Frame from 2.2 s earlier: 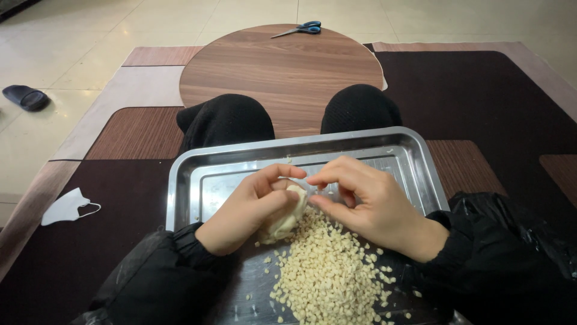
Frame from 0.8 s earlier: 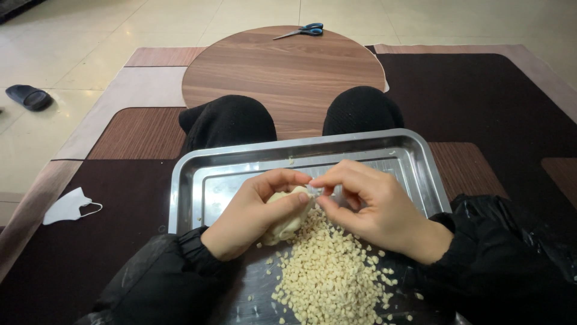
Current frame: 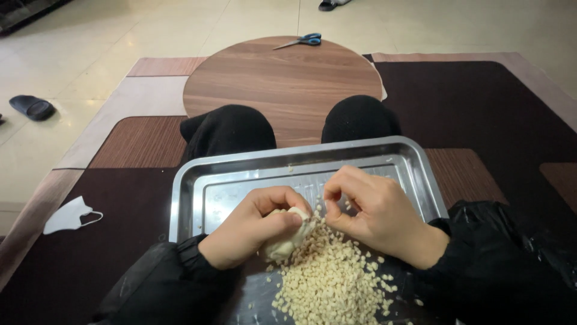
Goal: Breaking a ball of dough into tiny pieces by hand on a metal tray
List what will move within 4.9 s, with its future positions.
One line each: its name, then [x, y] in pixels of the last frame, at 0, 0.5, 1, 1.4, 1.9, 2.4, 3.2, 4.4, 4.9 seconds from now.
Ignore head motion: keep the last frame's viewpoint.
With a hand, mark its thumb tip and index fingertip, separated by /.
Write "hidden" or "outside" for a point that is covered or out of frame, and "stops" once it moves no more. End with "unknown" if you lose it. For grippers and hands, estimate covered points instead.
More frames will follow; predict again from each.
pale ball of dough: [288, 236] [286, 228] [289, 231] [286, 228] [284, 222] [288, 228] [284, 221] stops
left hand: [299, 217]/[306, 219] [303, 207]/[307, 213] [306, 213]/[308, 220] [300, 211]/[305, 212] [297, 203]/[302, 199] [302, 211]/[311, 193] [295, 200]/[305, 185] [297, 199]/[302, 189] [298, 202]/[307, 188]
right hand: [327, 203]/[328, 203] [324, 214]/[316, 205] [319, 218]/[318, 213] [329, 203]/[326, 200] [326, 196]/[316, 194] [316, 211]/[313, 210] [315, 208]/[312, 197] [326, 195]/[318, 199] [315, 209]/[312, 202]

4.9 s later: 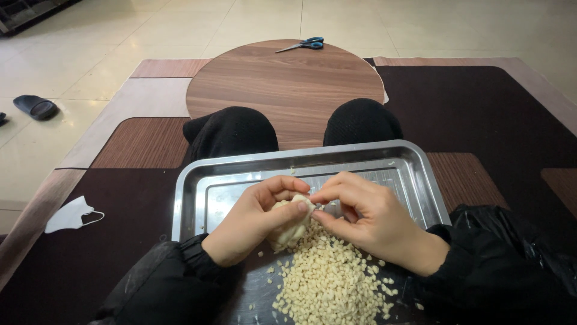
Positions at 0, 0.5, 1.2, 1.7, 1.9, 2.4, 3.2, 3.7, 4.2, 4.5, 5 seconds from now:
pale ball of dough: [288, 222] [290, 230] [288, 223] [290, 231] [285, 233] [289, 221] [291, 233] [286, 227] [290, 230] [291, 237] [286, 228]
left hand: [300, 204]/[309, 191] [305, 223]/[307, 209] [302, 211]/[305, 200] [308, 222]/[306, 216] [307, 216]/[308, 212] [300, 201]/[307, 194] [302, 221]/[306, 215] [298, 208]/[307, 197] [308, 221]/[308, 217] [309, 232]/[307, 231] [301, 204]/[309, 203]
right hand: [317, 211]/[314, 204] [321, 213]/[319, 215] [319, 208]/[315, 198] [319, 210]/[321, 211] [326, 200]/[328, 202] [325, 203]/[319, 202] [324, 212]/[324, 215] [320, 215]/[332, 224] [318, 216]/[312, 203] [323, 209]/[318, 211] [336, 203]/[325, 213]

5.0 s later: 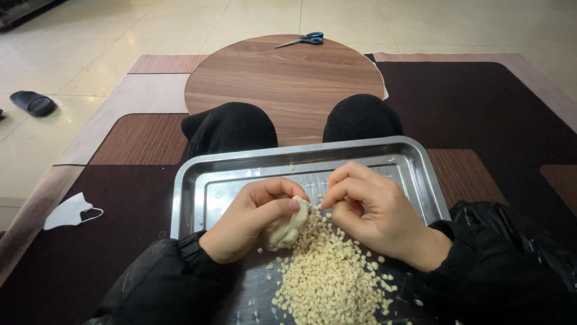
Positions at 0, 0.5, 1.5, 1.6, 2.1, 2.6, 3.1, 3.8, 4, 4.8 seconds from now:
pale ball of dough: [286, 225] [285, 237] [280, 237] [281, 236] [284, 242] [277, 231] [281, 233] [283, 229] [285, 234] [275, 227]
left hand: [300, 201]/[309, 200] [308, 216]/[313, 219] [305, 214]/[309, 215] [303, 211]/[306, 213] [305, 223]/[308, 223] [303, 212]/[303, 211] [300, 204]/[313, 200] [292, 194]/[309, 183] [304, 213]/[311, 215] [291, 191]/[304, 194]
right hand: [336, 200]/[325, 209] [332, 207]/[327, 212] [317, 209]/[308, 205] [315, 210]/[308, 202] [329, 211]/[325, 205] [325, 205]/[325, 196] [322, 197]/[313, 192] [310, 224]/[303, 214] [315, 218]/[311, 217] [324, 196]/[315, 199]

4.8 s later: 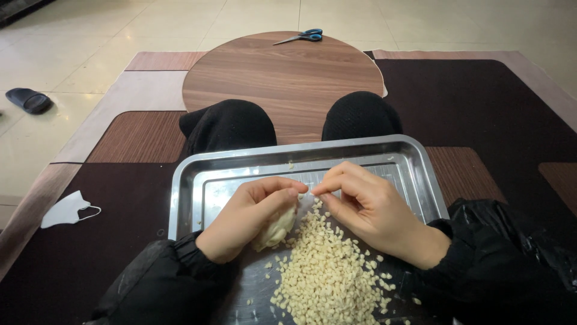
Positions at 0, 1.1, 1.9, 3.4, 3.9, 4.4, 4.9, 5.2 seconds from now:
pale ball of dough: [275, 225] [288, 229] [282, 230] [283, 237] [284, 233] [282, 238] [280, 232] [283, 231]
left hand: [291, 189]/[304, 192] [300, 220]/[306, 189] [305, 212]/[308, 213] [301, 207]/[315, 209] [292, 195]/[312, 197] [304, 223]/[307, 228] [296, 208]/[309, 201] [291, 216]/[305, 201]
right hand: [324, 193]/[315, 196] [321, 206]/[322, 207] [318, 209]/[317, 208] [322, 197]/[321, 195] [306, 226]/[303, 215] [327, 193]/[328, 198] [325, 201]/[322, 201] [326, 206]/[317, 204]

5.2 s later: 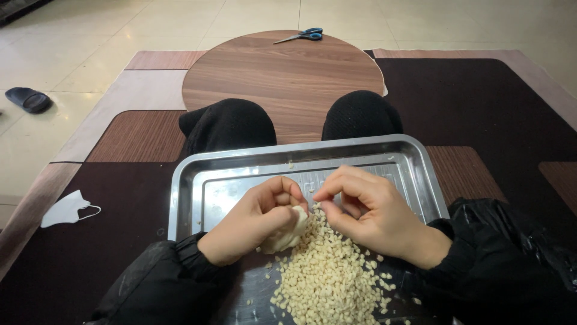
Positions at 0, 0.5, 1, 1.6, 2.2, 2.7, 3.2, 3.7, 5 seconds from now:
left hand: [292, 215]/[306, 200] [301, 219]/[305, 218] [295, 211]/[303, 215] [301, 213]/[305, 215] [306, 228]/[311, 229] [301, 206]/[308, 212] [305, 216]/[311, 219] [307, 220]/[313, 220] [294, 216]/[304, 220]
right hand: [327, 205]/[318, 204] [317, 207]/[313, 207] [329, 197]/[328, 201] [324, 205]/[316, 200] [328, 232]/[325, 228] [326, 217]/[331, 223] [322, 225]/[311, 211] [325, 222]/[320, 214] [342, 210]/[335, 219]

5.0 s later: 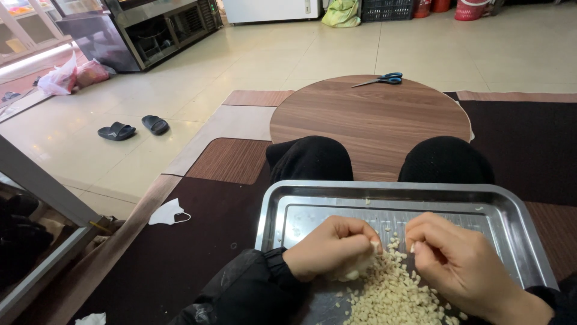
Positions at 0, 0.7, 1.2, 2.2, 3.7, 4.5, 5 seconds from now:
left hand: [367, 248]/[377, 254] [367, 249]/[378, 246] [372, 249]/[378, 252] [373, 247]/[380, 251] [376, 259]/[381, 262] [378, 251]/[382, 255] [376, 257]/[376, 262]
right hand: [417, 251]/[409, 259] [395, 264]/[395, 262] [399, 260]/[389, 252] [409, 261]/[406, 261] [401, 264]/[400, 260] [394, 262]/[387, 252] [393, 268]/[388, 261]

